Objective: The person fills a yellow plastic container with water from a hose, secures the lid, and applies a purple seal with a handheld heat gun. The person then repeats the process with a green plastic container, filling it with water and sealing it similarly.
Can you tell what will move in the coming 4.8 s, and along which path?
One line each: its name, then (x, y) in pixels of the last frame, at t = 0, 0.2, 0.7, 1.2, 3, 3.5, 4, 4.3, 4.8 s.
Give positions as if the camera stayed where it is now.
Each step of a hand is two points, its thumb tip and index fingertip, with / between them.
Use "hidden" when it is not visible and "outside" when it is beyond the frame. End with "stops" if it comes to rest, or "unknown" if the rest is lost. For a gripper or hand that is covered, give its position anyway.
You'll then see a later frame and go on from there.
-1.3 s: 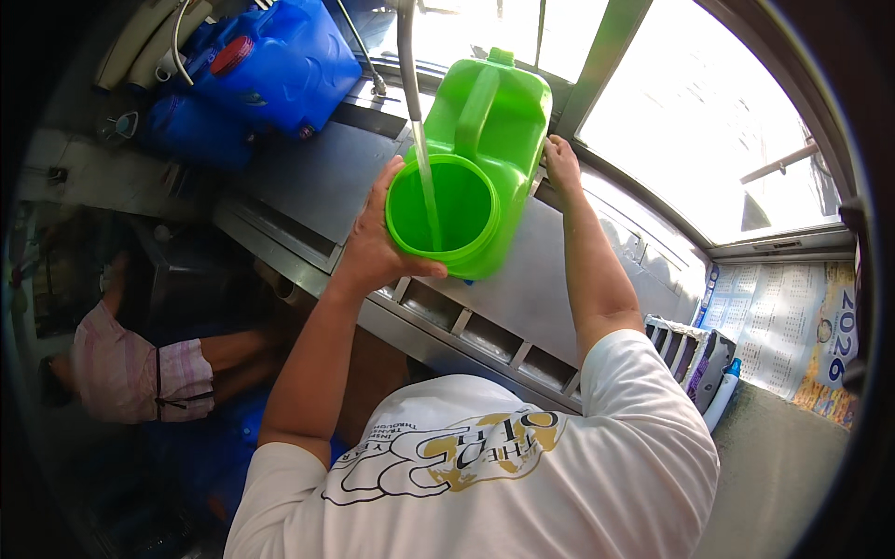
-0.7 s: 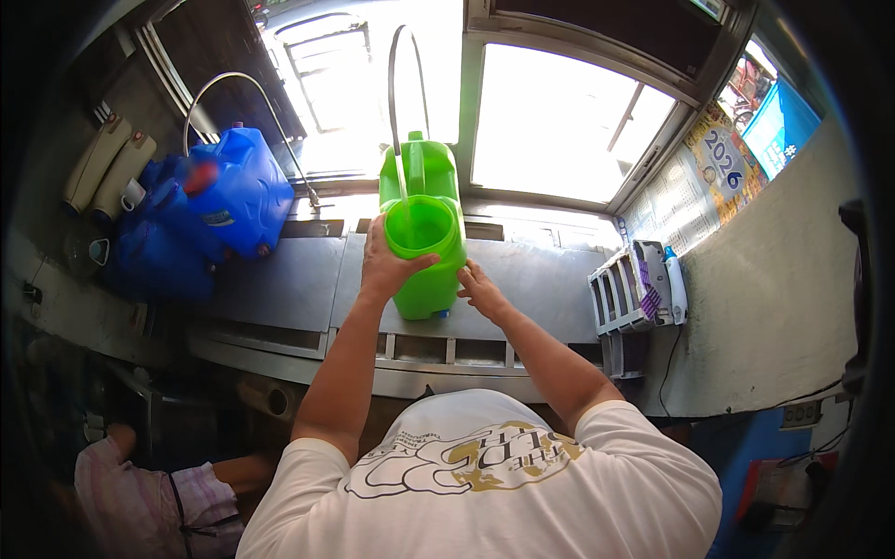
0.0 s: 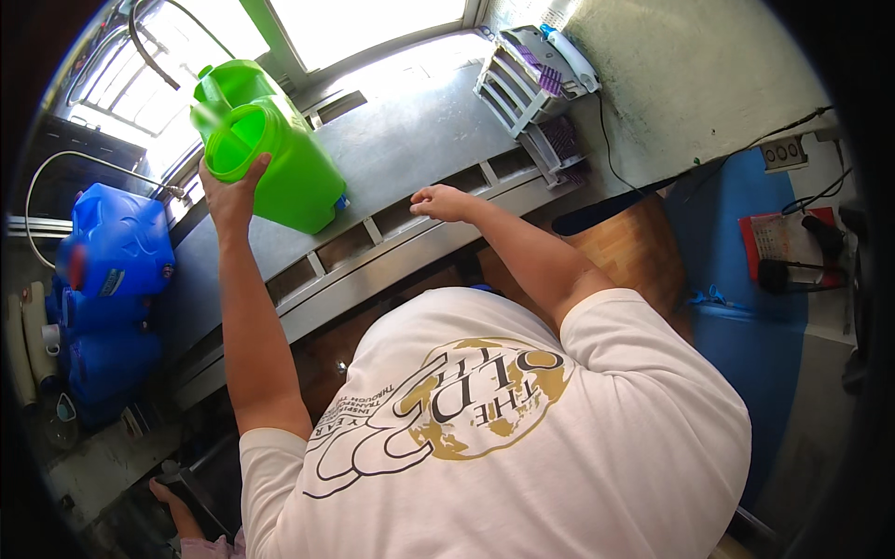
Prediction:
green plastic water container: (268, 157) (285, 148) (277, 153) stops
purple seal strip: hidden hidden hidden hidden (557, 62) (553, 69) (558, 45) (544, 22) (541, 36)
left hand: (269, 151)/(227, 144) (270, 153)/(224, 140) (238, 177)/(203, 176) (236, 179)/(205, 185) (293, 336)/(292, 344) (437, 412)/(445, 421) (432, 410)/(441, 417) (443, 406)/(451, 413) (443, 400)/(450, 408)
right hand: (414, 211)/(417, 202) (514, 198)/(515, 197) (573, 180)/(574, 182) (572, 197)/(573, 179) (581, 34)/(580, 33) (574, 63)/(576, 60) (573, 9)/(572, 8) outside (566, 46)/(565, 44)

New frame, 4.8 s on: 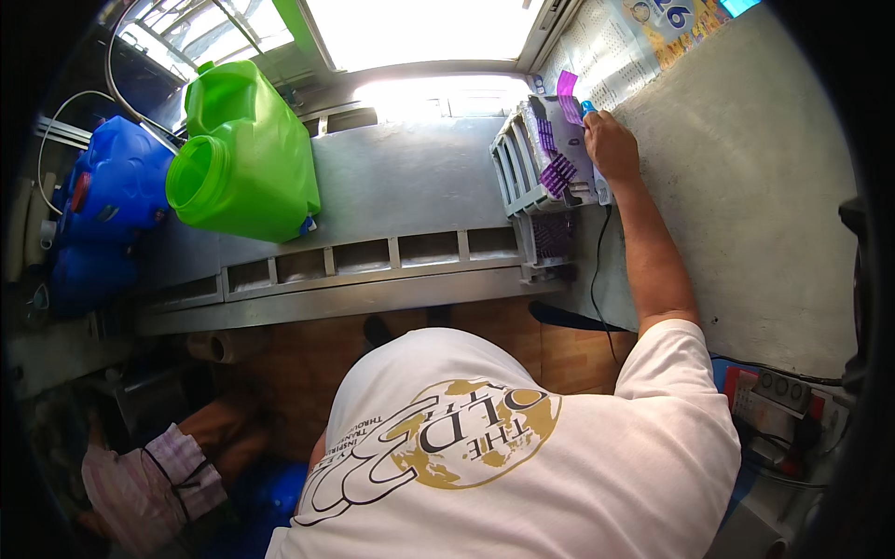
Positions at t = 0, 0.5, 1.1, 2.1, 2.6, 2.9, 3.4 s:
green plastic water container: (246, 157) (246, 157) (246, 157) (252, 151) (252, 158) (250, 160) (272, 149)
purple seal strip: (569, 101) (577, 153) stops
left hand: (345, 432)/(352, 439) (361, 412)/(372, 421) (221, 215)/(177, 183) (226, 210)/(199, 156) (223, 216)/(194, 162) (219, 218)/(194, 164) (148, 219)/(142, 188)
right hand: (590, 123)/(591, 120) (583, 191)/(588, 186) (573, 197)/(579, 185) (514, 237)/(520, 228) (525, 209)/(538, 195) (419, 187)/(431, 172) (232, 111)/(242, 107)

